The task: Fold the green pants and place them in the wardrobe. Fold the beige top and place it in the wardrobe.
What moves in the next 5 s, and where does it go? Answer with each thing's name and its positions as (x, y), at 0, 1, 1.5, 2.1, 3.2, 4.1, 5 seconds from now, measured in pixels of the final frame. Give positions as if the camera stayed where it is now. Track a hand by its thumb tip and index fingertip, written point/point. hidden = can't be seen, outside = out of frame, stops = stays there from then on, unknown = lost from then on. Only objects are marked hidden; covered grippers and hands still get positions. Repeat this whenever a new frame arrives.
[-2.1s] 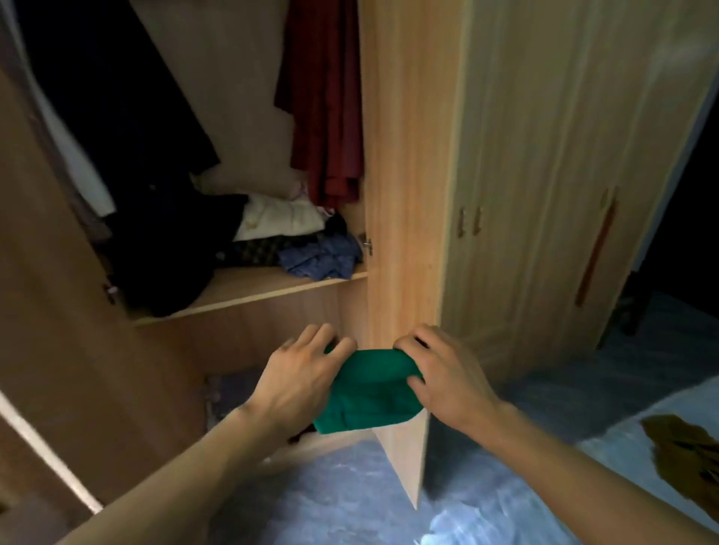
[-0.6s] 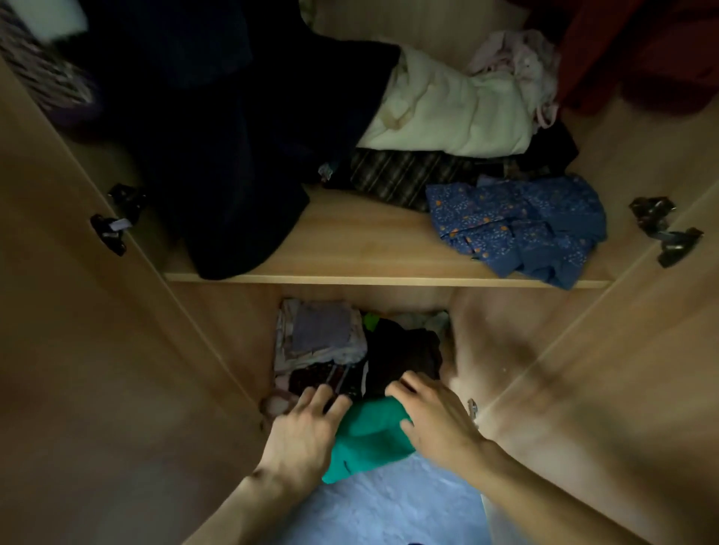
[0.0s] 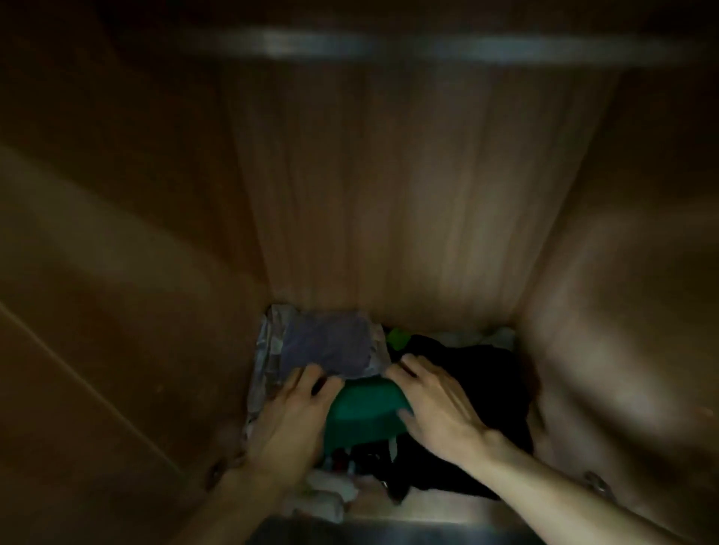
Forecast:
green pants: (366, 411) (343, 418) (341, 430) (347, 434) (347, 434) (347, 434) hidden
left hand: (311, 451)/(335, 398) (309, 467)/(327, 440) (340, 437)/(329, 411) (344, 454)/(333, 422) unknown
right hand: (396, 401)/(380, 365) (365, 468)/(362, 434) (344, 437)/(349, 408) (362, 448)/(365, 407) unknown

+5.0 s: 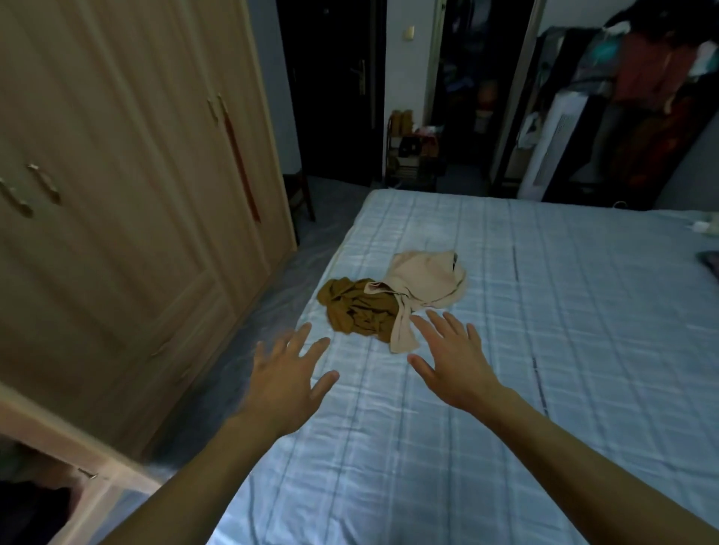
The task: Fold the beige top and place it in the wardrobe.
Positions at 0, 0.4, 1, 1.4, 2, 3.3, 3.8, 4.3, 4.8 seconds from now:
beige long-sleeved top: (421, 283) (421, 283) (421, 283) (421, 283) (421, 276) (418, 295) (419, 326) (423, 389) (547, 465)
left hand: (336, 371)/(327, 339) (338, 310)/(335, 299) (368, 289)/(366, 287) (376, 280)/(375, 280) (379, 276)/(380, 276) (370, 211)/(379, 208) (308, 213)/(316, 213) (297, 264)/(317, 272) (377, 287)/(407, 290)
right hand: (409, 352)/(414, 314) (417, 314)/(425, 284) (422, 291)/(430, 272) (402, 281)/(405, 274) (386, 283)/(385, 275) (497, 256)/(488, 252) (561, 284)/(544, 275) (662, 475)/(647, 483) outside

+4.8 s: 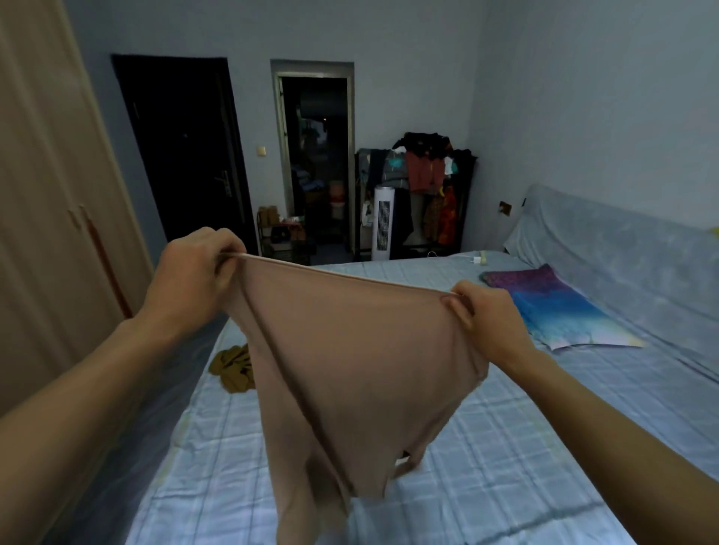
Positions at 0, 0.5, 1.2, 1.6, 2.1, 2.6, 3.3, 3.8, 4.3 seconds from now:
beige long-sleeved top: (354, 365) (390, 393) (348, 368) (347, 352) (351, 369) (356, 393) (357, 410) (358, 399) (354, 399)
left hand: (231, 258)/(240, 254) (273, 249)/(275, 245) (281, 270)/(282, 269) (291, 270)/(291, 272) (303, 309)/(306, 308) (312, 324)/(313, 322) (332, 357)/(328, 347) (343, 398)/(339, 387) (335, 432)/(331, 424)
right hand: (447, 297)/(453, 307) (489, 279)/(501, 293) (390, 280)/(399, 282) (378, 275)/(386, 278) (373, 304)/(380, 308) (374, 323)/(380, 324) (369, 355)/(374, 344) (359, 398)/(362, 385) (358, 426)/(362, 410)

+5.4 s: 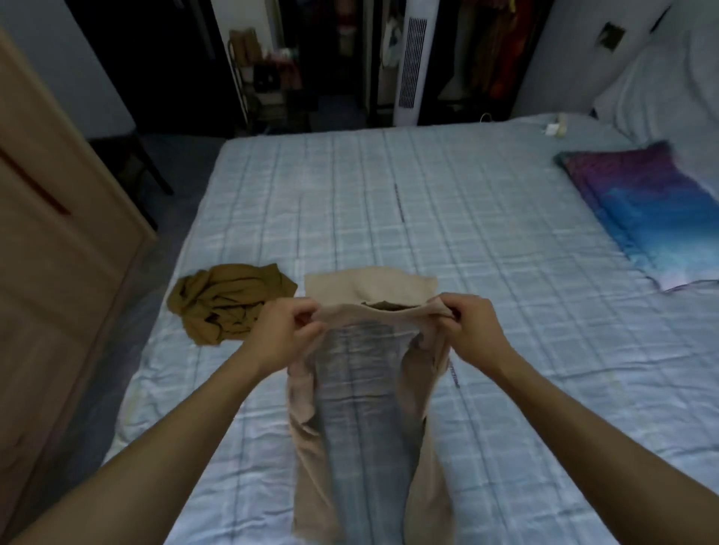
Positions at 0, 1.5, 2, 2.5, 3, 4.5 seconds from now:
beige long-sleeved top: (371, 301) (392, 233) (407, 299) (390, 267) (363, 249) (367, 221)
left hand: (318, 327)/(309, 334) (384, 90)/(416, 57) (394, 136)/(392, 46) (433, 81)/(415, 72) outside (327, 126)/(317, 128)
right hand: (436, 318)/(437, 328) (412, 93)/(411, 100) (416, 92)/(398, 88) (449, 84)/(438, 73) (422, 210)/(422, 219) (437, 179)/(430, 175)

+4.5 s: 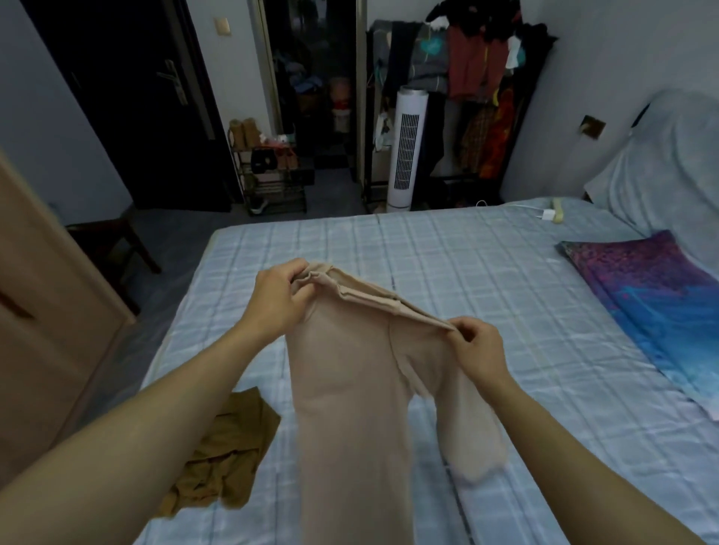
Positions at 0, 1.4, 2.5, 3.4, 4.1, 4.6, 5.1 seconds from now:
beige long-sleeved top: (362, 405) outside outside outside outside outside outside
left hand: (311, 286)/(299, 294) outside outside outside/(395, 511) outside/(451, 523) (487, 529)/(493, 527) (463, 539)/(464, 532)
right hand: (447, 335)/(439, 333) outside outside outside/(424, 520) outside/(498, 540) (489, 542)/(493, 526) outside

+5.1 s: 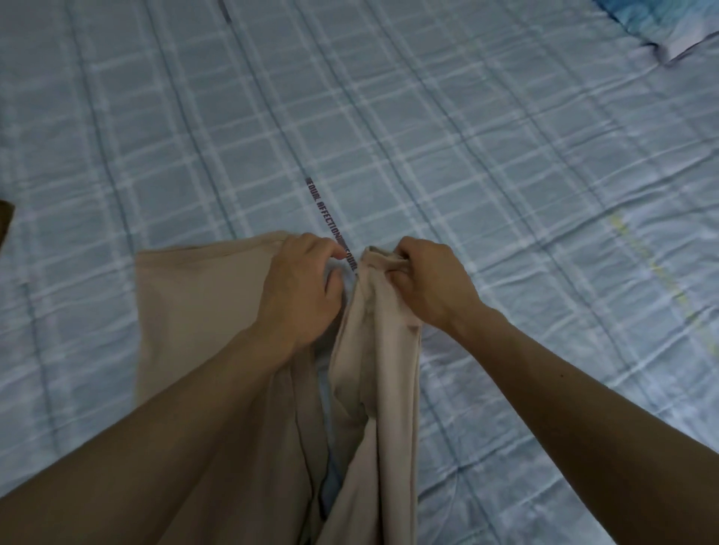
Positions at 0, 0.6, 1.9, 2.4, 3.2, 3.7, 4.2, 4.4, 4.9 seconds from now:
beige long-sleeved top: (281, 455) (273, 477) (290, 476) (228, 476) (219, 480) (228, 466) (228, 533) outside outside
left hand: (336, 269)/(339, 262) (452, 354)/(446, 330) (496, 309)/(500, 290) (173, 278)/(185, 269) (211, 311)/(201, 266) (215, 332)/(211, 283) outside/(226, 511) outside outside
right hand: (392, 270)/(400, 268) (546, 274)/(548, 272) (485, 297)/(506, 251) (213, 320)/(209, 281) (207, 372)/(224, 317) (217, 376)/(239, 321) outside/(245, 496) outside outside

